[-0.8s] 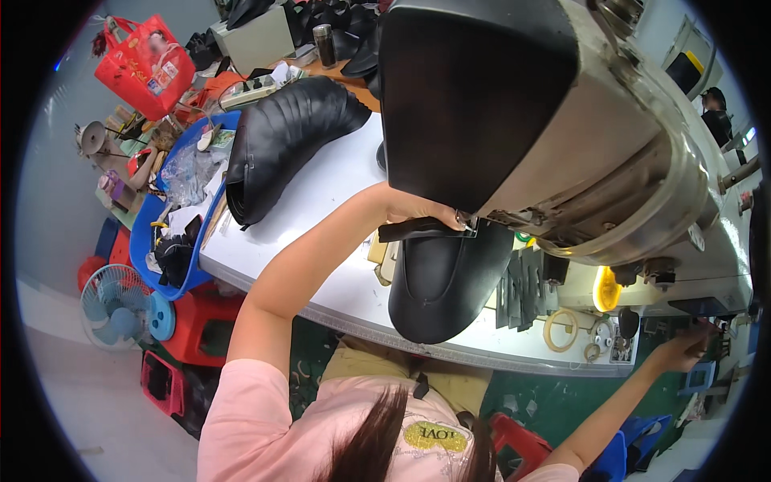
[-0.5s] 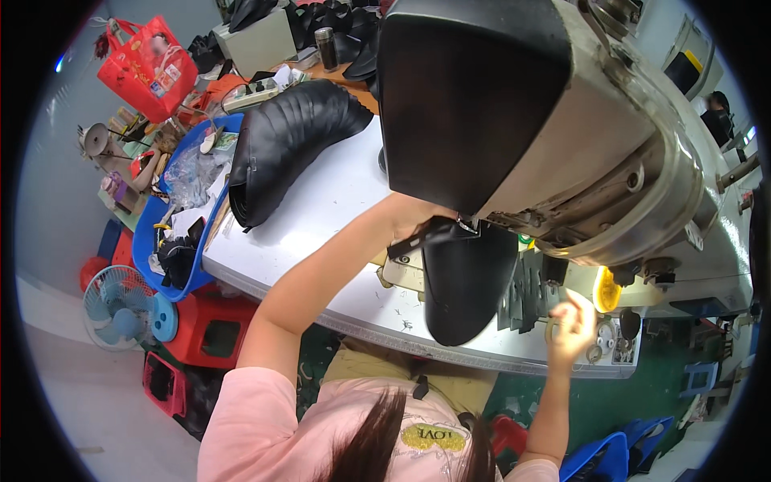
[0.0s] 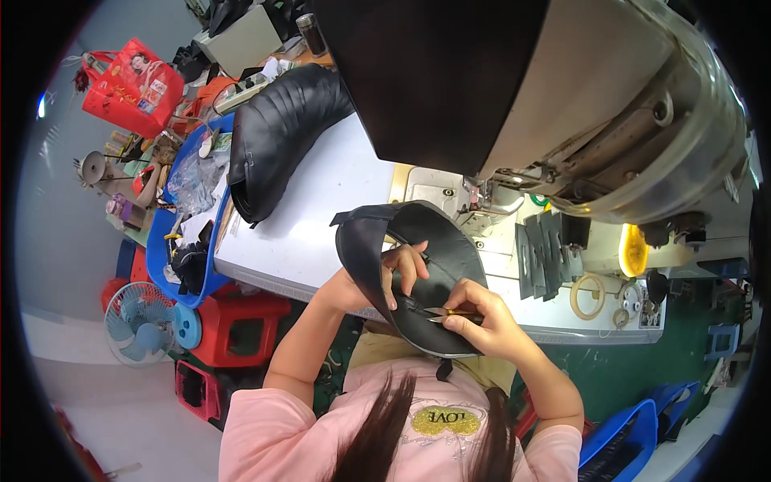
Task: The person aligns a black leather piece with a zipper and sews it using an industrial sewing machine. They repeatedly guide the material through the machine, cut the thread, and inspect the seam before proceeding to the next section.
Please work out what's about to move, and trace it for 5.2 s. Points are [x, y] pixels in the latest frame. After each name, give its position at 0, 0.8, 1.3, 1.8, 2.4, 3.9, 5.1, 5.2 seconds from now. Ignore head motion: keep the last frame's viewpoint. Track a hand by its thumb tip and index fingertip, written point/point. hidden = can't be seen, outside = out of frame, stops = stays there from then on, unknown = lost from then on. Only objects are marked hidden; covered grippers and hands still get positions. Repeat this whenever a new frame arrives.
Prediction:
black leather shoe upper with strap: [416, 271] [431, 275] [394, 251] [406, 248] [434, 250] [459, 258] [445, 276] [444, 278]
small thread snips: [455, 316] [525, 252] [472, 308] [472, 294] [501, 268] hidden [528, 265] [529, 269]
left hand: [401, 309]/[382, 310] [408, 303]/[419, 299] [357, 279]/[385, 262] [363, 277]/[401, 262] [394, 275]/[420, 264] [434, 298]/[444, 290] [388, 297]/[416, 266] [386, 296]/[413, 267]
right hand: [444, 320]/[451, 312] [491, 253]/[499, 246] [449, 300]/[446, 298] [439, 295]/[450, 300] [458, 296]/[458, 261] [472, 278]/[467, 262] [491, 310]/[481, 264] [493, 314]/[483, 266]

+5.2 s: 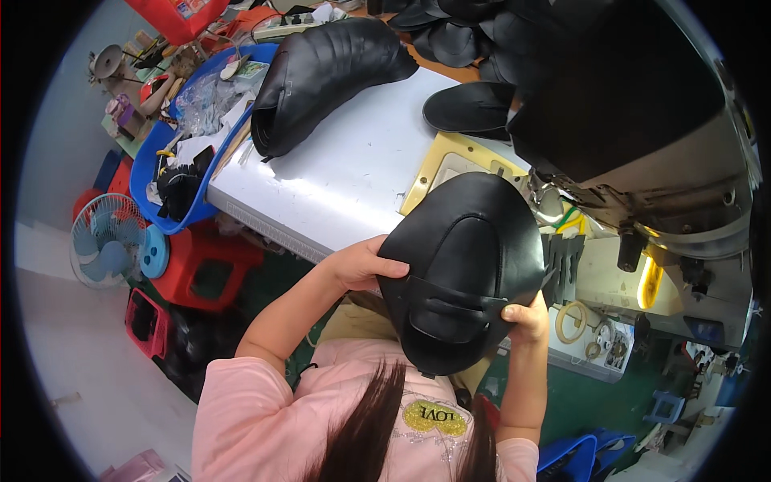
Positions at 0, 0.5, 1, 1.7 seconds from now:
black leather shoe upper with strap: [464, 268] [478, 262] [491, 259] [486, 255]
left hand: [404, 270]/[432, 248] [412, 254]/[419, 225] [462, 299]/[481, 289] [452, 295]/[474, 286]
right hand: [502, 314]/[500, 266] [507, 301]/[506, 257] [497, 288]/[497, 256] [491, 286]/[495, 249]

